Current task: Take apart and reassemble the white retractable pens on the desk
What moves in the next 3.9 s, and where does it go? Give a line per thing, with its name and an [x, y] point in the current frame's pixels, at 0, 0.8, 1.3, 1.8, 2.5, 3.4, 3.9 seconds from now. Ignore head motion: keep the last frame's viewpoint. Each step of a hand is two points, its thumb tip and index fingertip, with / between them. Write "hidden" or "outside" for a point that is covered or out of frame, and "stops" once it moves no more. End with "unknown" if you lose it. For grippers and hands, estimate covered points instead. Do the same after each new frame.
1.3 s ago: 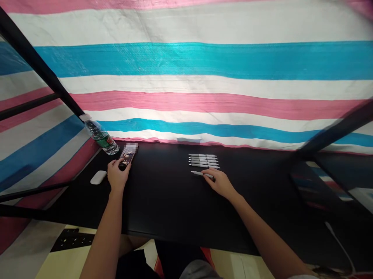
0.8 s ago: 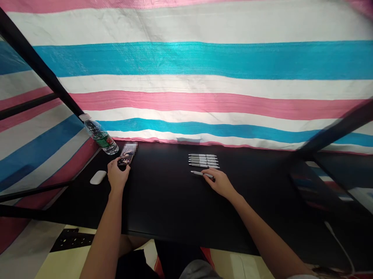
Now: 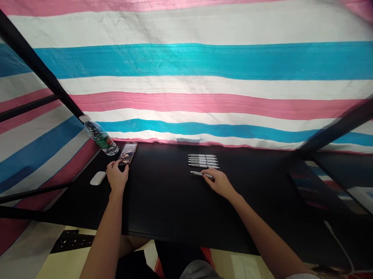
white retractable pen (barrel): [203, 174] [202, 176] [204, 175] [210, 176] [217, 175] stops
left hand: [127, 165]/[123, 159] [178, 173]/[182, 170] [198, 173]/[198, 177] [196, 173]/[196, 173] [192, 170]/[194, 168] [195, 172]/[196, 173] [192, 167]/[193, 169]
right hand: [204, 175]/[200, 174] [203, 176]/[201, 177] [205, 175]/[202, 175] [207, 175]/[204, 175] [212, 172]/[209, 175] [209, 176]/[204, 174] [214, 174]/[211, 174]

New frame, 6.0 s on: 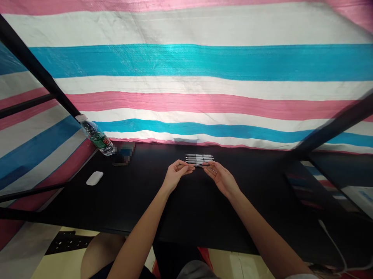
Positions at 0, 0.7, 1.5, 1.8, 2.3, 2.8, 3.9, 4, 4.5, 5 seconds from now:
grey pen grip section: [186, 170] [186, 170] [186, 170] [187, 170] [183, 161] [180, 158] [187, 163] [190, 165] [182, 161] [182, 160]
left hand: [190, 165]/[188, 166] [190, 165]/[189, 166] [185, 162]/[186, 161] [187, 169]/[187, 169] [182, 160]/[185, 161] [175, 157]/[177, 156] [185, 161]/[189, 161] [186, 162]/[190, 162] [177, 158]/[182, 158] [176, 159]/[182, 158]
right hand: [215, 161]/[210, 163] [214, 162]/[210, 163] [215, 161]/[212, 162] [217, 161]/[214, 161] [217, 162]/[214, 161] [218, 161]/[215, 161] [213, 162]/[206, 161] [210, 164]/[202, 164] [219, 166]/[218, 165] [215, 164]/[211, 166]

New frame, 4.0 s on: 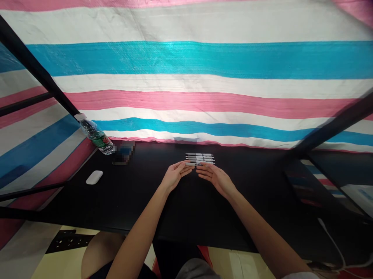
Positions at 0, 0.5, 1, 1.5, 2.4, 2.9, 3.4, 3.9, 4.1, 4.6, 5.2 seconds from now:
white retractable pen (barrel): hidden [216, 172] [214, 168] [211, 164] [219, 166] [210, 166] stops
grey pen grip section: [189, 164] [182, 160] [182, 159] [181, 160] [183, 161] [193, 166] stops
left hand: [186, 161]/[190, 161] [177, 157]/[182, 157] [176, 158]/[181, 157] [176, 157]/[181, 157] [179, 158]/[183, 158] [189, 163]/[191, 171] [193, 168]/[193, 163] [190, 164]/[191, 166] [191, 167]/[191, 166] [192, 168]/[191, 163] [191, 167]/[191, 169]
right hand: [209, 163]/[202, 163] [219, 165]/[218, 164] [215, 163]/[211, 165] [211, 166]/[212, 164] [213, 165]/[213, 165] [210, 166]/[207, 164] stops

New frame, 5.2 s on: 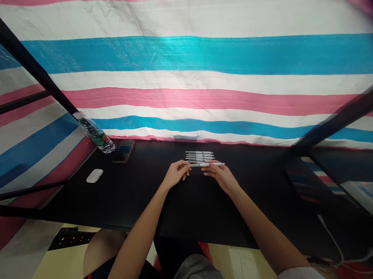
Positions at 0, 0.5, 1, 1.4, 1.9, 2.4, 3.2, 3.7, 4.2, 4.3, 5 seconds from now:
white retractable pen (barrel): [207, 164] [207, 164] [219, 165] [223, 166] [214, 168] [204, 170] hidden hidden [199, 193] stops
grey pen grip section: [195, 165] [195, 164] [207, 171] [211, 171] [204, 172] [196, 170] hidden hidden hidden hidden hidden
white retractable pen (barrel): [199, 152] [199, 152] [199, 152] [199, 152] [199, 152] [199, 152] hidden hidden [199, 176] [198, 175] [199, 159]
row of white retractable pens: [200, 157] [200, 157] [200, 157] [200, 157] [200, 157] [200, 157] [198, 158] [197, 185] stops
left hand: [191, 165]/[191, 167] [192, 165]/[191, 167] [187, 160]/[190, 165] [187, 161]/[190, 166] [200, 176]/[202, 170] [193, 170]/[193, 170] [196, 158]/[197, 151] [192, 187]/[196, 176] [188, 175]/[190, 175] [189, 174]/[190, 175] [190, 158]/[193, 158]
right hand: [210, 163]/[207, 162] [211, 162]/[207, 162] [226, 156]/[223, 160] [241, 154]/[236, 166] [230, 157]/[223, 165] [214, 166]/[212, 165] [199, 156]/[200, 149] [199, 185]/[199, 172] [204, 172]/[202, 172] [200, 172]/[200, 172] [204, 159]/[203, 160]

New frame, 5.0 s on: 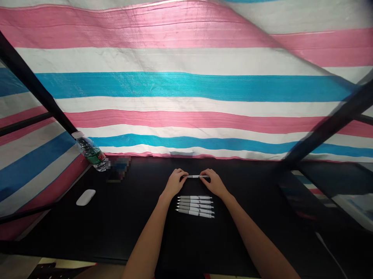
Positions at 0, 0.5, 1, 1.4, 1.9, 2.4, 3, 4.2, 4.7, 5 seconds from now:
white retractable pen (barrel): [195, 177] [195, 174] [196, 173] [195, 173] [196, 175] [197, 176] [197, 176] [205, 175] stops

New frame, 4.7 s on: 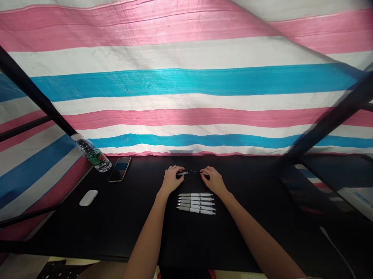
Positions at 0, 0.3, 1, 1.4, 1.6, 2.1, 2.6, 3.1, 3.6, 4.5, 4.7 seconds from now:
white retractable pen (barrel): [205, 173] [204, 173] [207, 173] [214, 169] [216, 172] [213, 172] [213, 173] [213, 172] [212, 172] [212, 164] [213, 167]
grey pen grip section: [183, 174] [183, 173] hidden hidden hidden [185, 173] [183, 172] [176, 166] stops
left hand: [182, 176]/[185, 170] [184, 174]/[185, 169] [186, 171]/[188, 172] [188, 178]/[190, 178] [189, 175]/[190, 173] [182, 170]/[185, 169] [184, 172]/[186, 171] [178, 164]/[179, 162] [183, 168]/[183, 165] [181, 166]/[183, 163] [177, 165]/[179, 159]
right hand: [202, 173]/[199, 173] [202, 173]/[198, 173] [204, 172]/[200, 172] [211, 168]/[208, 165] [213, 164]/[210, 161] [211, 165]/[210, 163] [210, 165]/[207, 163] [210, 165]/[207, 164] [210, 165]/[206, 164] [210, 166]/[209, 159] [214, 162]/[211, 155]

